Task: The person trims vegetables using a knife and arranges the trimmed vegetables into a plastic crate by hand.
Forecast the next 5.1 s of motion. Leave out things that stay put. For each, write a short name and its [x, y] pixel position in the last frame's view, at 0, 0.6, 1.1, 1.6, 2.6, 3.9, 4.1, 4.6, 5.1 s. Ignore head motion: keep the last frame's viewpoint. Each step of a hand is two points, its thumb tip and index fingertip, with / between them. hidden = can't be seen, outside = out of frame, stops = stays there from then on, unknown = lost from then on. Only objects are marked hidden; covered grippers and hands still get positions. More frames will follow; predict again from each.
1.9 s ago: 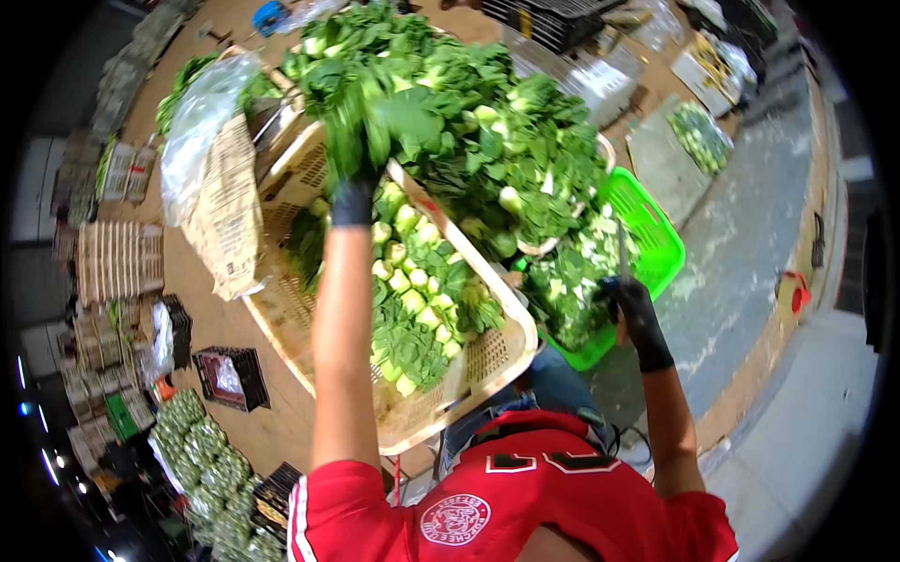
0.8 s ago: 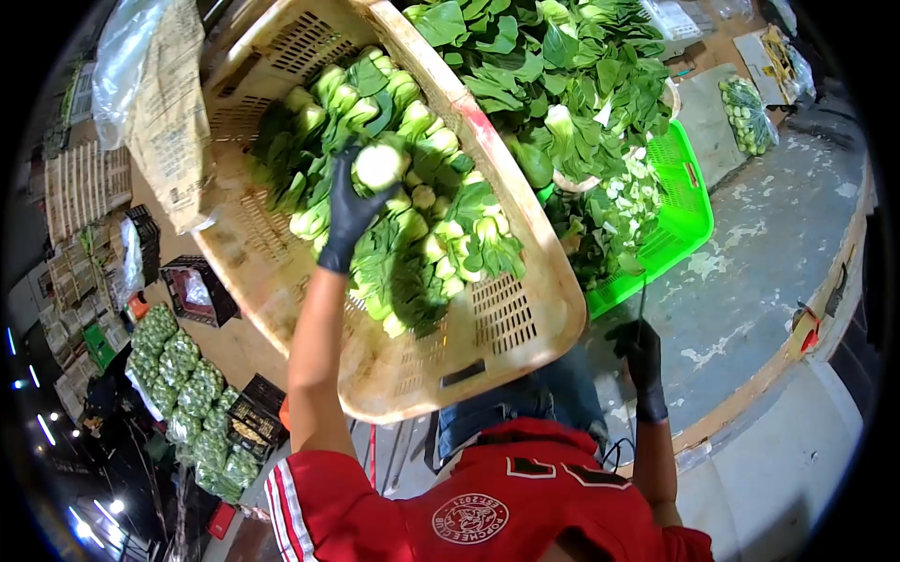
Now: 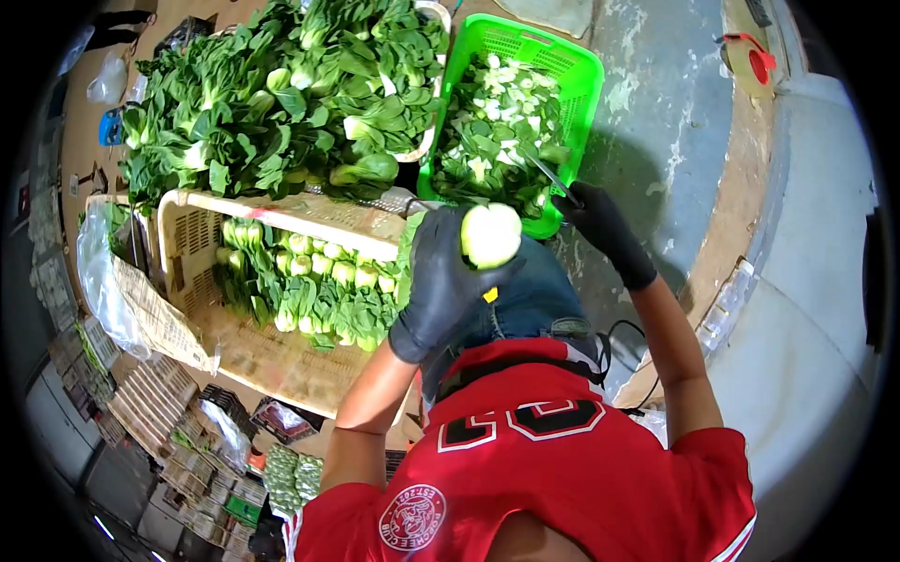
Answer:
trimming knife: [560, 184] [581, 133] [448, 139] [502, 190] [562, 200] [569, 138] [528, 151] [447, 181] [464, 212]
bok choy head: [481, 239] [564, 224] hidden hidden hidden hidden hidden hidden hidden
bok choy head: hidden hidden hidden [384, 236] [478, 239] [529, 211] [432, 236] hidden hidden
left hand: [515, 261]/[479, 210] [500, 172]/[515, 171] [104, 236]/[110, 218] [391, 233]/[376, 245] [495, 246]/[474, 207] [491, 198]/[519, 192] [398, 230]/[417, 204] [226, 267]/[225, 267] [299, 285]/[282, 280]
right hand: [549, 206]/[555, 194] [574, 174]/[556, 175] [439, 163]/[435, 168] [493, 203]/[489, 214] [553, 227]/[558, 218] [559, 181]/[531, 153] [488, 203]/[464, 169] [436, 200]/[440, 196] [458, 231]/[459, 231]

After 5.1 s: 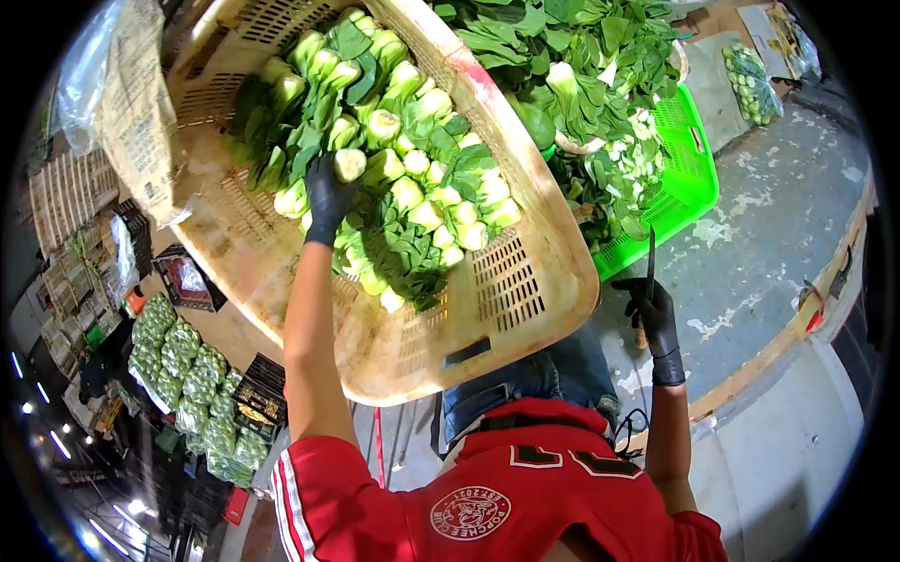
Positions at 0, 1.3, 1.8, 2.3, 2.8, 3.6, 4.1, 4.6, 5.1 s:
trimming knife: [650, 278] [675, 332] [735, 328] [739, 327] [762, 348] [707, 277] [664, 285] [658, 304] [653, 291]
bok choy head: [346, 167] [694, 343] [694, 363] [696, 370] [717, 383] hidden hidden hidden hidden
bok choy head: hidden hidden hidden hidden hidden hidden hidden [384, 165] [361, 253]
left hand: [356, 176]/[339, 156] [688, 365]/[703, 325] [723, 348]/[713, 331] [712, 307]/[701, 307] [724, 323]/[716, 286] [297, 46]/[297, 39] [382, 172]/[373, 156] [394, 172]/[379, 157] [371, 269]/[325, 204]
right hand: [634, 289]/[625, 284] [675, 338]/[676, 338] [710, 351]/[714, 327] [718, 356]/[716, 327] [748, 376]/[741, 332] [695, 287]/[679, 279] [651, 291]/[641, 289] [647, 313]/[634, 314] [641, 307]/[630, 303]

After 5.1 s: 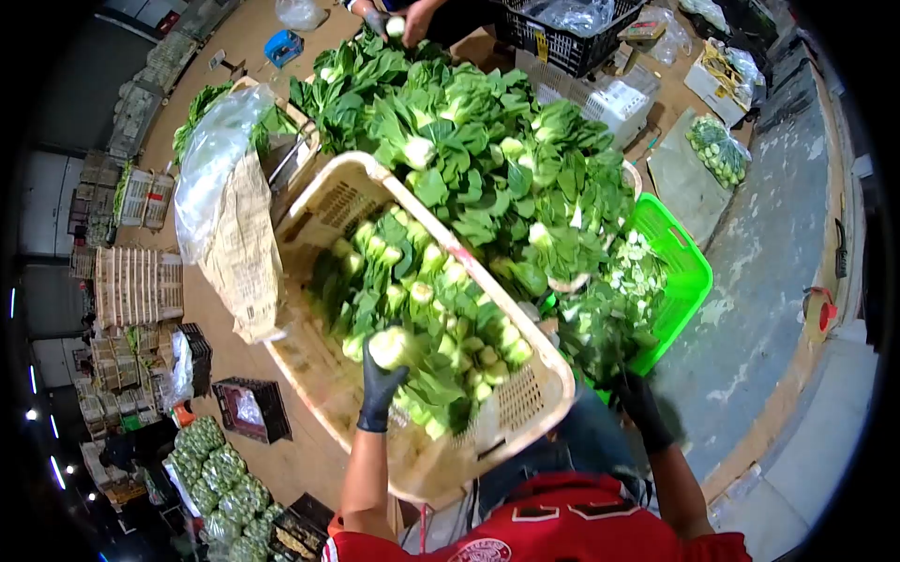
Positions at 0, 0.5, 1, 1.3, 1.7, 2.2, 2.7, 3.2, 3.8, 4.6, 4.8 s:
trimming knife: [620, 365] [639, 395] [663, 383] [699, 383] [689, 359] [705, 371] [707, 383] [699, 385] [678, 358] [668, 329] [656, 330]
bok choy head: [404, 358] [616, 369] [669, 402] [670, 403] [645, 395] [666, 401] [690, 428] [671, 434] [636, 414] hidden hidden
left hand: [409, 366]/[384, 330] [624, 401]/[614, 350] [666, 419]/[677, 379] [685, 394]/[673, 359] [655, 361]/[650, 352] [687, 369]/[678, 359] [688, 390]/[686, 370] [679, 388]/[678, 374] [648, 421]/[656, 383] [359, 357]/[357, 351] [380, 367]/[374, 365]
right hand: [612, 380]/[606, 381] [653, 396]/[659, 395] [657, 392]/[656, 401] [682, 401]/[696, 366] [682, 388]/[680, 366] [692, 380]/[691, 362] [697, 414]/[694, 383] [686, 428]/[687, 386] [664, 366]/[665, 354] [655, 345]/[656, 335] [645, 346]/[646, 336]

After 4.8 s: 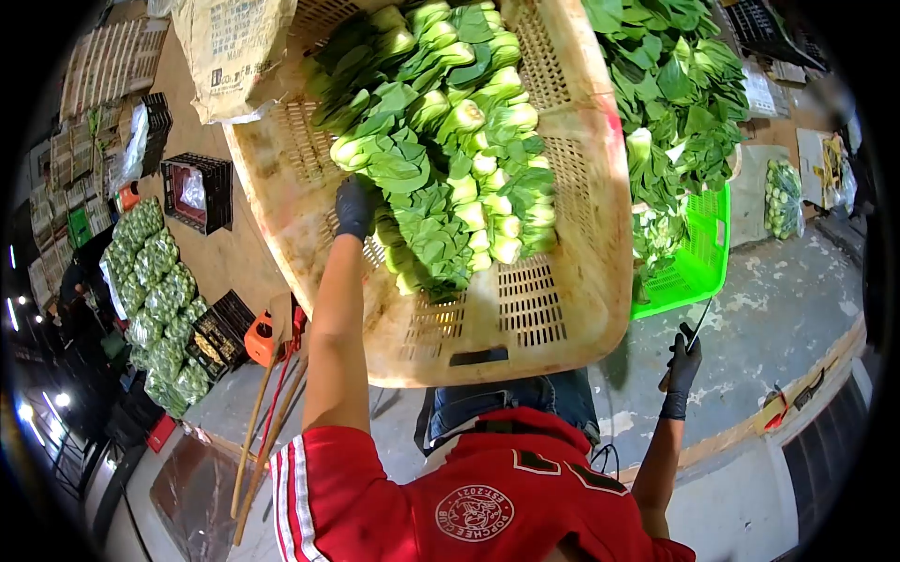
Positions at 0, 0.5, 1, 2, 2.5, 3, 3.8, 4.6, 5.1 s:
trimming knife: [696, 330] [683, 325] [672, 335] [689, 410] [675, 380] [706, 427] [748, 369] [693, 334] [692, 330]
bok choy head: [371, 155] [371, 155] [373, 154] [685, 413] [688, 439] [685, 447] [678, 304] hidden hidden
left hand: [374, 189]/[367, 184] [383, 179]/[361, 164] [384, 177]/[372, 158] [671, 425]/[698, 377] [668, 442]/[706, 413] [682, 440]/[715, 415] [676, 269]/[677, 258] [347, 168]/[344, 153] [369, 180]/[341, 150]
right hand: [679, 336]/[683, 326] [667, 334]/[670, 323] [657, 341]/[659, 328] [685, 420]/[695, 418] [667, 390]/[665, 393] [685, 439]/[706, 416] [737, 376]/[730, 350] [677, 338]/[670, 328] [670, 338]/[666, 324]

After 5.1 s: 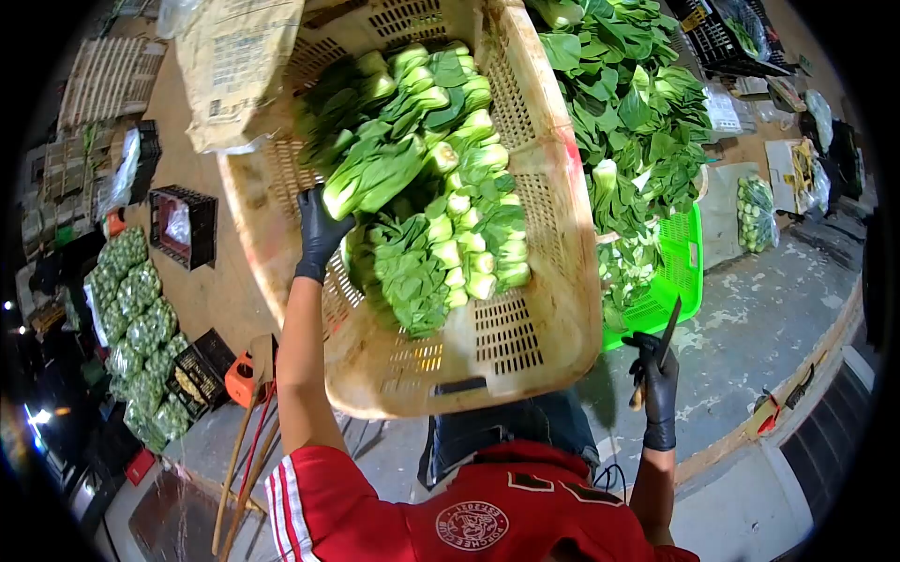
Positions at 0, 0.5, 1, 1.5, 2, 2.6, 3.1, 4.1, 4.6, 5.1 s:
trimming knife: [665, 340] [679, 378] [667, 441] [669, 456] [657, 409] [703, 440] [704, 390] [674, 337] [674, 342] [619, 393]
bok choy head: [366, 180] [642, 379] [673, 433] [680, 441] [679, 456] [669, 462] [670, 410] hidden hidden hidden
bok choy head: hidden hidden hidden hidden hidden hidden hidden hidden [330, 152] [594, 370]
left hand: [351, 217]/[326, 187] [643, 418]/[651, 336] [665, 456]/[685, 410] [670, 457]/[693, 421] [670, 473]/[693, 438] [691, 446]/[691, 428] [685, 404]/[687, 371] [314, 171]/[311, 152] [318, 137]/[318, 130] [575, 387]/[614, 340]
right hand: [645, 349]/[639, 338] [632, 410]/[671, 365] [670, 445]/[676, 444] [669, 459]/[673, 460] [651, 415]/[649, 420] [683, 465]/[688, 427] [695, 398]/[685, 387] [661, 337]/[649, 334] [662, 340]/[651, 337] [622, 406]/[647, 371]

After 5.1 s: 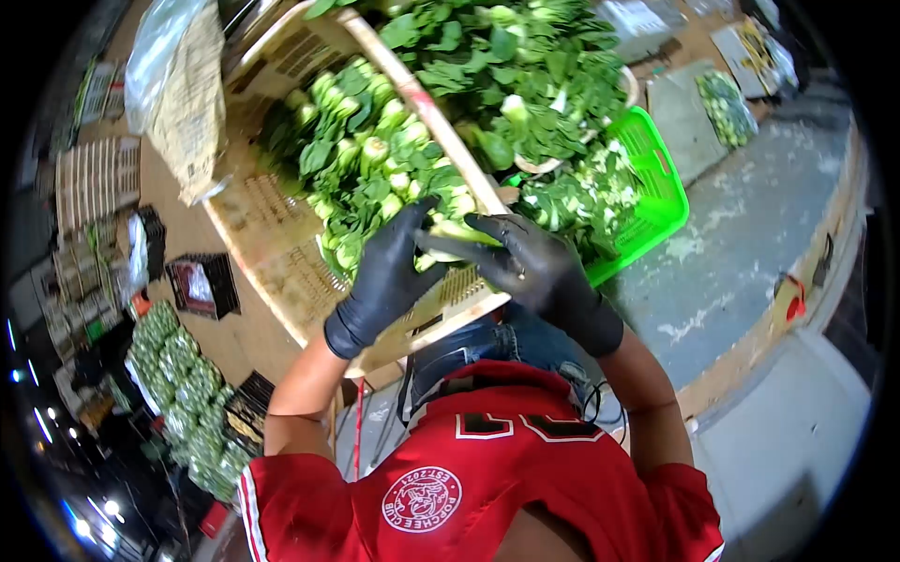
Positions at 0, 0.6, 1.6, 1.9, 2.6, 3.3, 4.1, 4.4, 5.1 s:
trimming knife: [471, 251] [631, 306] [600, 243] [631, 213] [607, 208] [475, 226] [600, 320] [611, 295] [718, 314]
bok choy head: [442, 239] [627, 279] [528, 280] outside hidden hidden hidden hidden hidden
bok choy head: hidden hidden hidden hidden hidden [318, 216] [601, 305] [610, 328] [661, 336]
left hand: [441, 262]/[437, 205] [603, 294]/[637, 260] [523, 266]/[538, 248] outside [291, 186]/[268, 177] [319, 241]/[283, 199] [593, 327]/[612, 263] [603, 349]/[627, 291] [612, 273]/[616, 224]
right hand: [488, 267]/[489, 223] [639, 313]/[654, 312] [581, 272]/[575, 268] [612, 228]/[609, 231] [595, 219]/[598, 206] [478, 248]/[467, 206] [621, 326]/[625, 324] [613, 303]/[616, 306] [699, 329]/[691, 306]

